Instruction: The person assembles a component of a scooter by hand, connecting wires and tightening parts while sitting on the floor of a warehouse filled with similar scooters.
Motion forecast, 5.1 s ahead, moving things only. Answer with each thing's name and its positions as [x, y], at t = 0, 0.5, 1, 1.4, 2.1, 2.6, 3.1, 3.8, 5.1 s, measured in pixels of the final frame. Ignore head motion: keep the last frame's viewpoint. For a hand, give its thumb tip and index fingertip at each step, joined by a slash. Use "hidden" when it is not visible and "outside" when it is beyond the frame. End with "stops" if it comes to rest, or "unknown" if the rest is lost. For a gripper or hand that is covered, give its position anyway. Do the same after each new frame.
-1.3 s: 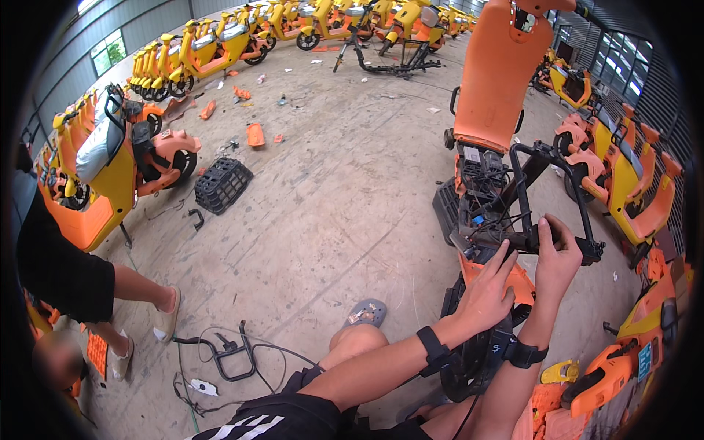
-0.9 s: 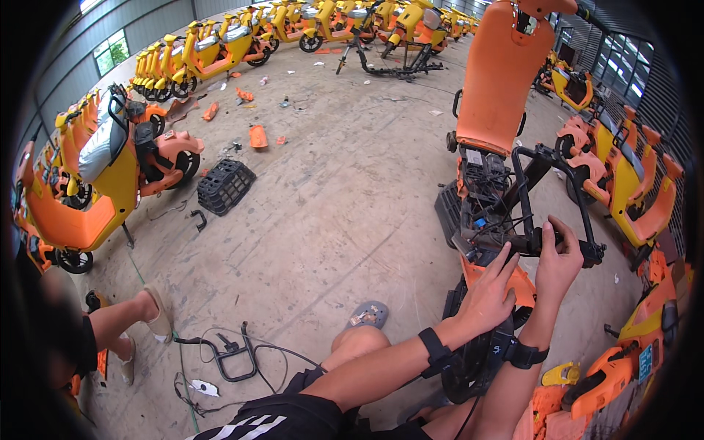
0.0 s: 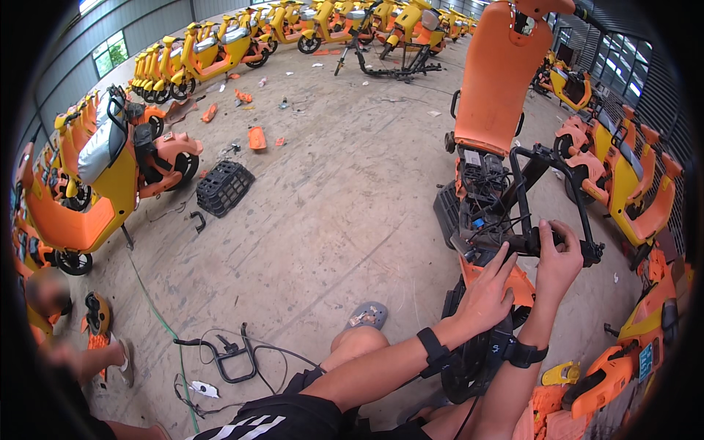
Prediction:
left hand: [508, 293]/[515, 252] [509, 292]/[514, 252] [507, 292]/[513, 252] [506, 293]/[513, 255] [488, 277]/[490, 243] [454, 215]/[449, 201] [447, 194]/[443, 192] [497, 244]/[500, 230] [502, 252]/[497, 233]
right hand: [546, 224]/[551, 224] [548, 226]/[548, 222] [544, 224]/[546, 217] [544, 227]/[551, 218] [533, 212]/[535, 208] [507, 193]/[508, 196] [501, 177]/[503, 177] [534, 223]/[540, 213] [532, 224]/[536, 218]

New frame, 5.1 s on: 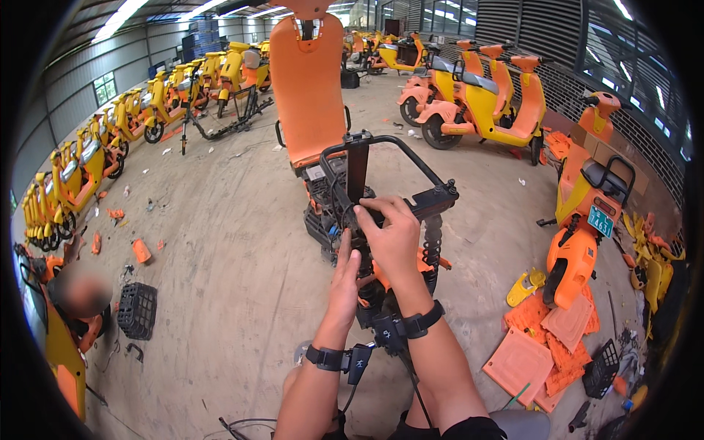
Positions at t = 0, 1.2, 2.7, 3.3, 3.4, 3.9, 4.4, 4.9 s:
left hand: [353, 248]/[348, 233] [359, 249]/[350, 231] [371, 210]/[372, 202] stops
right hand: [362, 210]/[365, 202] [366, 208]/[370, 199] [388, 207]/[388, 199] [389, 202]/[392, 196] stops

